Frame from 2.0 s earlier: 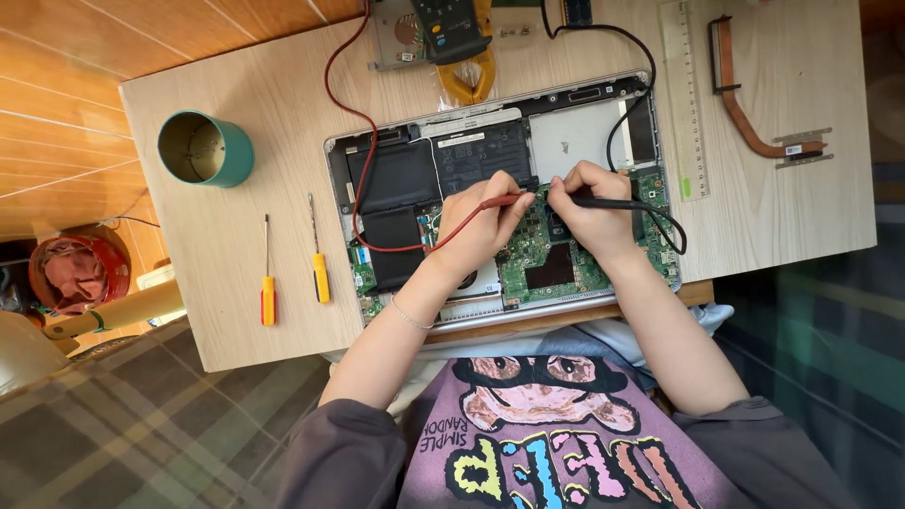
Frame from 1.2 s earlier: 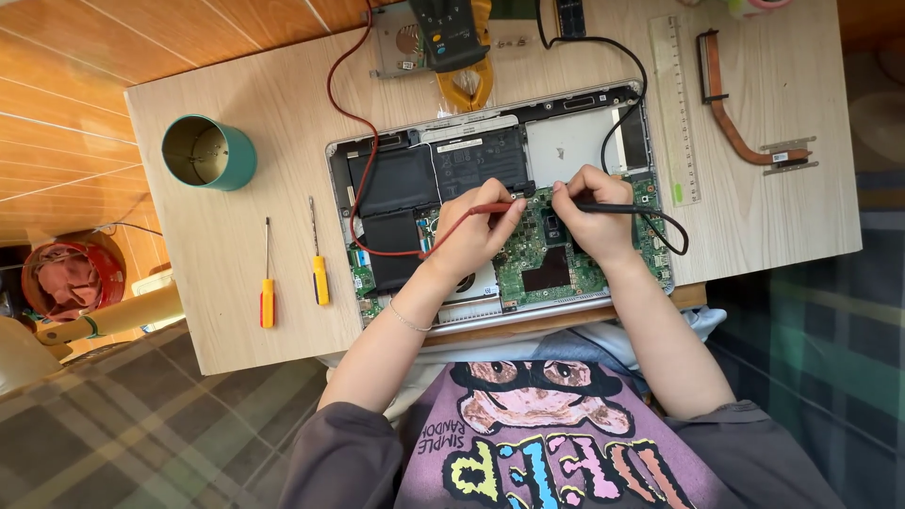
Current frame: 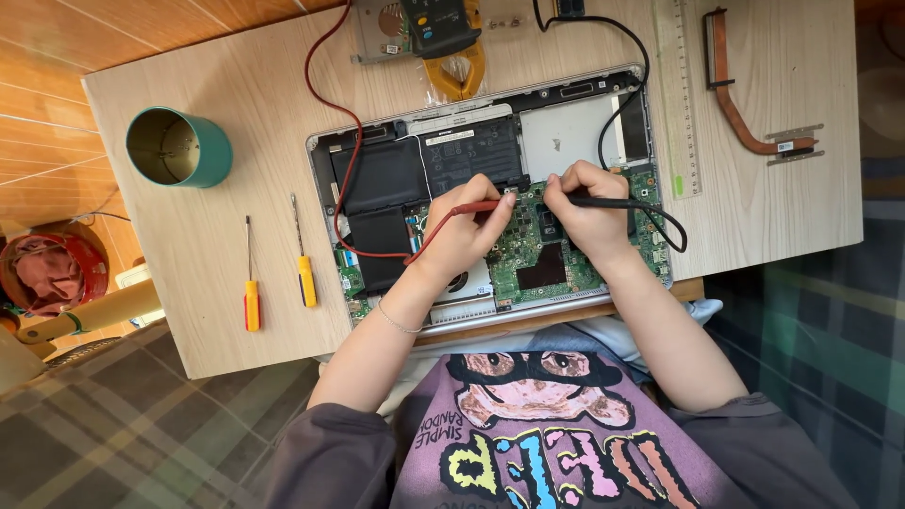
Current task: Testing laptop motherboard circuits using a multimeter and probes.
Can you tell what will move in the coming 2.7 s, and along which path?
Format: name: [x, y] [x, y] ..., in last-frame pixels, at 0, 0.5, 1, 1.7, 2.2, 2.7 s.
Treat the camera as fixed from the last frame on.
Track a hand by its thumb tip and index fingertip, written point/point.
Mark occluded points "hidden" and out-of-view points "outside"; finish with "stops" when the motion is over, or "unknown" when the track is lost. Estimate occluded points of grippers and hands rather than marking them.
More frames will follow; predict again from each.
right hand: [548, 178]/[566, 197] [548, 178]/[566, 197] [539, 196]/[557, 210] stops

